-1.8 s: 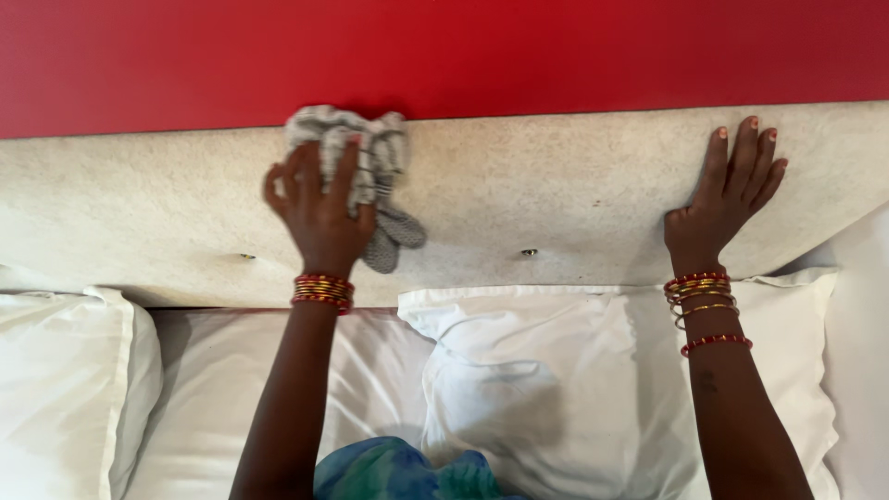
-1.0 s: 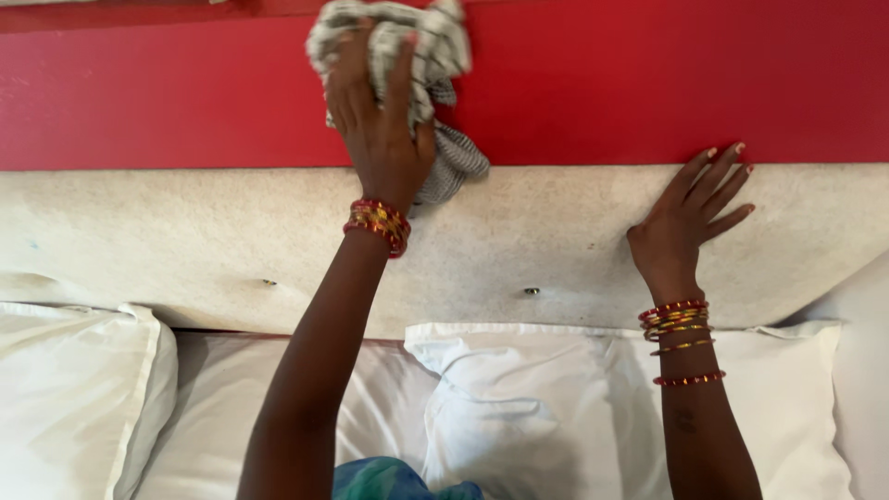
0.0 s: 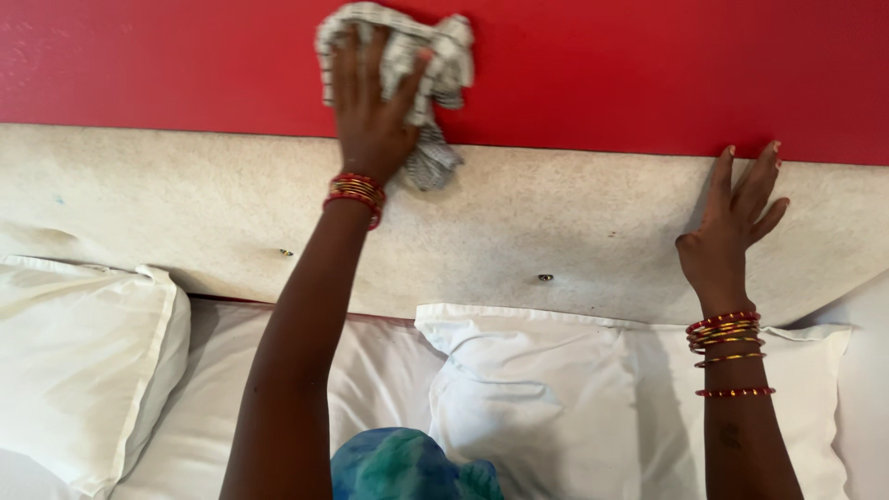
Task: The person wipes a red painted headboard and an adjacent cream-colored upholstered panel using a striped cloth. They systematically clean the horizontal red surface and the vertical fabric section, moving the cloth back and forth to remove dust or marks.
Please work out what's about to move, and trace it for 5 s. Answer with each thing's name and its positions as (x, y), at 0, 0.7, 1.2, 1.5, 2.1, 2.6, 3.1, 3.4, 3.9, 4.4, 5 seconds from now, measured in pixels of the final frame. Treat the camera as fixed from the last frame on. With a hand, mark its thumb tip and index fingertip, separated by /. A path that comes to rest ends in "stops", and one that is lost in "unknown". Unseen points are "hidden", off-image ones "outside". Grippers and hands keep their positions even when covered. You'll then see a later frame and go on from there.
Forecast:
striped grey-white cloth: (410, 76) (491, 57) (360, 63) (452, 54) (300, 91) (464, 81) (219, 62) (338, 85) (376, 76) (220, 84) (464, 83)
left hand: (398, 87)/(422, 48) (512, 45)/outside (369, 23)/outside (451, 73)/(477, 35) (306, 82)/(236, 80) (488, 85)/(423, 41) (200, 52)/(146, 65) (334, 67)/(277, 89) (326, 38)/(255, 44) (149, 44)/(100, 50) (478, 67)/(387, 55)
right hand: (690, 237)/(732, 146) (666, 217)/(720, 146) (677, 226)/(715, 152) (684, 231)/(698, 197) (667, 231)/(711, 155) (676, 230)/(712, 151) (665, 229)/(699, 158) (661, 217)/(712, 152) (650, 231)/(677, 160) (638, 242)/(657, 171) (627, 233)/(648, 164)

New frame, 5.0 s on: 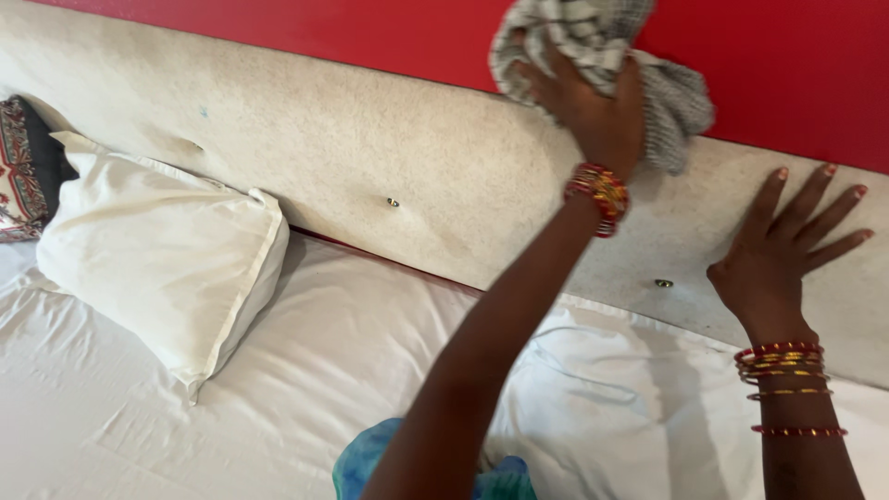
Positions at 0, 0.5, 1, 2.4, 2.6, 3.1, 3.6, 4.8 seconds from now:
striped grey-white cloth: (611, 67) (663, 82) (512, 64) (829, 189) outside outside outside outside
left hand: (630, 52)/(537, 30) (674, 87)/(617, 26) (515, 50)/(447, 41) (835, 181)/(846, 167) outside (731, 78)/(697, 21) (738, 85)/(707, 25) (783, 149)/(812, 91)
right hand: (743, 254)/(790, 182) (747, 266)/(800, 170) (787, 254)/(838, 184) (787, 221)/(887, 159) (879, 217)/outside outside (853, 173)/outside outside

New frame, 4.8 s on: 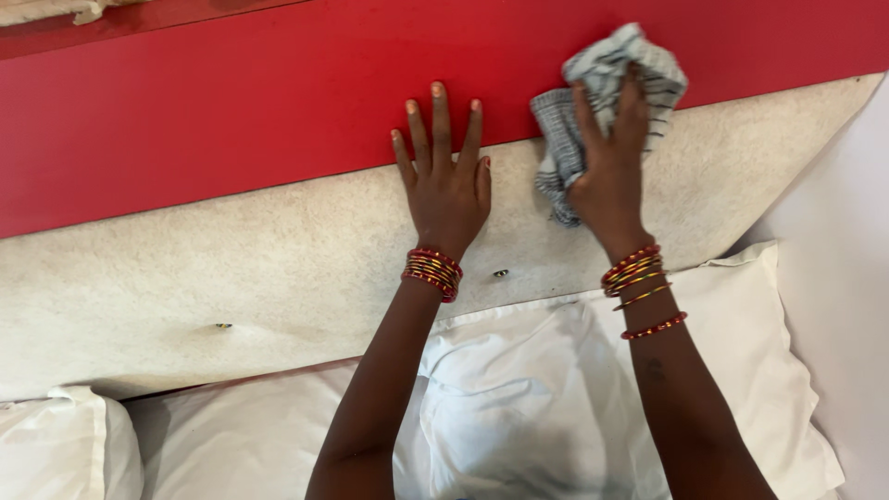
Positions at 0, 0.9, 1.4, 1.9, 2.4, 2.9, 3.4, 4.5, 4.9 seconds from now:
striped grey-white cloth: (604, 108) (690, 103) (646, 112) (546, 133) (455, 82) (524, 84) (653, 100) (564, 90) (536, 87)
left hand: (484, 153)/(474, 102) (418, 123)/(379, 70) (407, 124)/(334, 89) (474, 161)/(460, 120) (441, 124)/(370, 96) (500, 114)/(456, 63) (577, 192)/(566, 114) (467, 119)/(395, 103) (482, 139)/(439, 77)
right hand: (574, 152)/(575, 83) (679, 147)/(708, 53) (614, 124)/(667, 63) (502, 184)/(482, 131) (407, 144)/(385, 97) (545, 55)/outside (653, 81)/(695, 20) unknown

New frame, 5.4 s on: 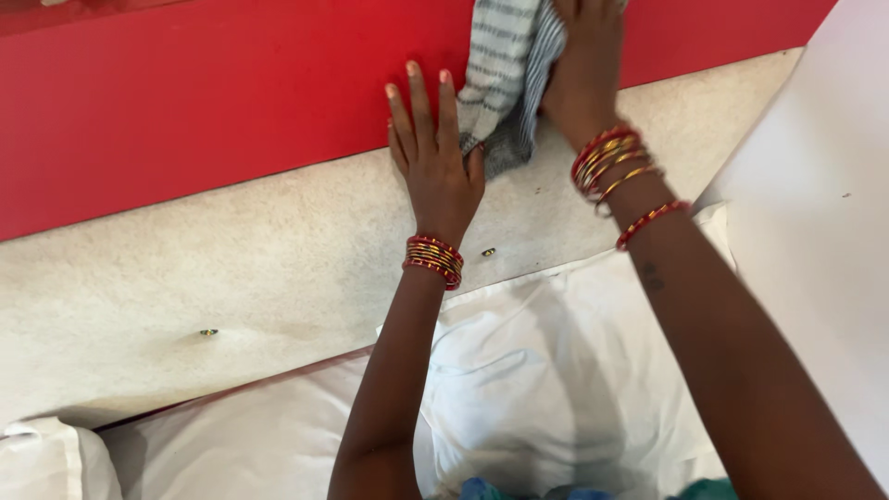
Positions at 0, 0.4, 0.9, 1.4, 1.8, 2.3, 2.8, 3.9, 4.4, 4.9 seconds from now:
striped grey-white cloth: (511, 69) (520, 92) (514, 143) (566, 186) (536, 247) (494, 184) (491, 247) (406, 211) (439, 264) (425, 258)
left hand: (468, 143)/(443, 76) (466, 164)/(478, 92) (484, 132)/(469, 78) (543, 199)/(560, 169) (518, 264)/(533, 240) (486, 157)/(491, 140) (474, 257)/(479, 241) (368, 194)/(372, 173) (423, 286)/(438, 267) (401, 255)/(413, 240)
right hand: (566, 60)/outside (511, 158)/(482, 97) (558, 153)/(545, 80) (543, 204)/(569, 179) (533, 284)/(538, 251) (482, 194)/(522, 148) (477, 272)/(474, 246) (384, 223)/(374, 186) (441, 286)/(432, 272) (433, 274)/(411, 255)

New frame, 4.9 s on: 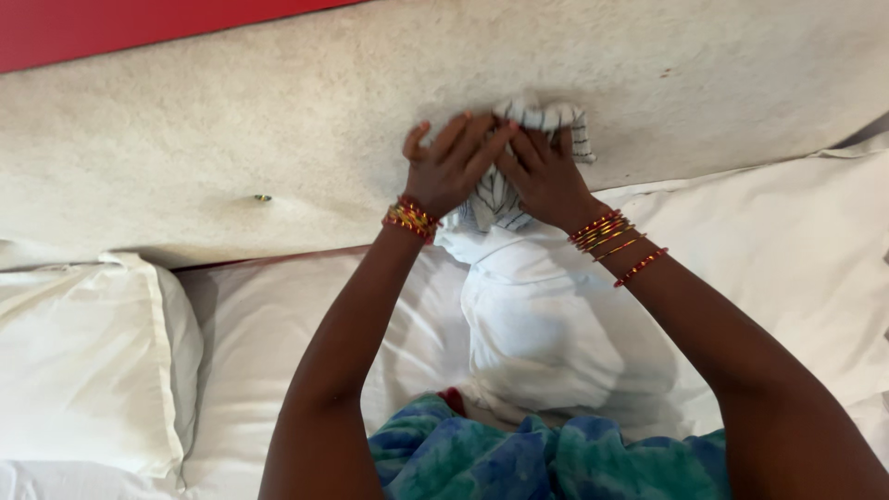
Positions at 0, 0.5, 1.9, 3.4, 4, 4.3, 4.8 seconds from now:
striped grey-white cloth: (514, 153) (403, 116) (673, 34) outside (720, 81) (715, 72) outside
left hand: (488, 144)/(507, 127) (235, 59)/(235, 14) outside outside (681, 148)/(742, 120) (675, 124)/(730, 99) (754, 20)/outside
right hand: (517, 174)/(497, 147) (516, 128)/(460, 87) (757, 9)/outside outside (724, 110)/(740, 93) (706, 95)/(778, 44) outside

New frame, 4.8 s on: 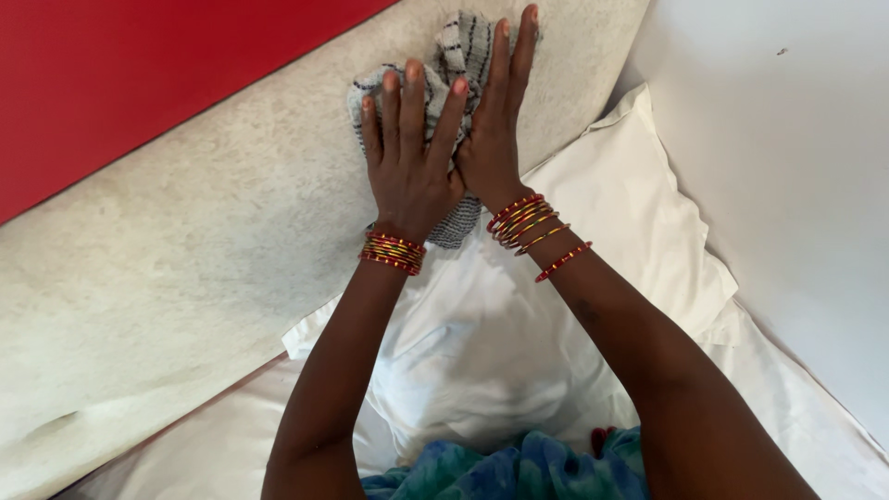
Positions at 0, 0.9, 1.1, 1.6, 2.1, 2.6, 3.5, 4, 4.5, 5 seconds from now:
striped grey-white cloth: (444, 104) (502, 151) (502, 144) (472, 54) (478, 47) (537, 104) (532, 133) (561, 92) (558, 47) (580, 36)
left hand: (458, 131)/(462, 85) (505, 180)/(530, 146) (517, 176)/(541, 149) (468, 77)/(420, 8) (472, 95)/(457, 25) (519, 145)/(533, 95) (519, 170)/(538, 136) (529, 154)/(527, 87) (398, 74)/(362, 31) (404, 72)/(382, 33)
right hand: (441, 96)/(501, 40) (491, 158)/(528, 112) (494, 169)/(530, 121) (477, 126)/(538, 54) (482, 101)/(498, 38) (506, 141)/(546, 98) (502, 160)/(553, 132) (580, 107)/(614, 88) (525, 125)/(567, 59) (530, 101)/(527, 50)

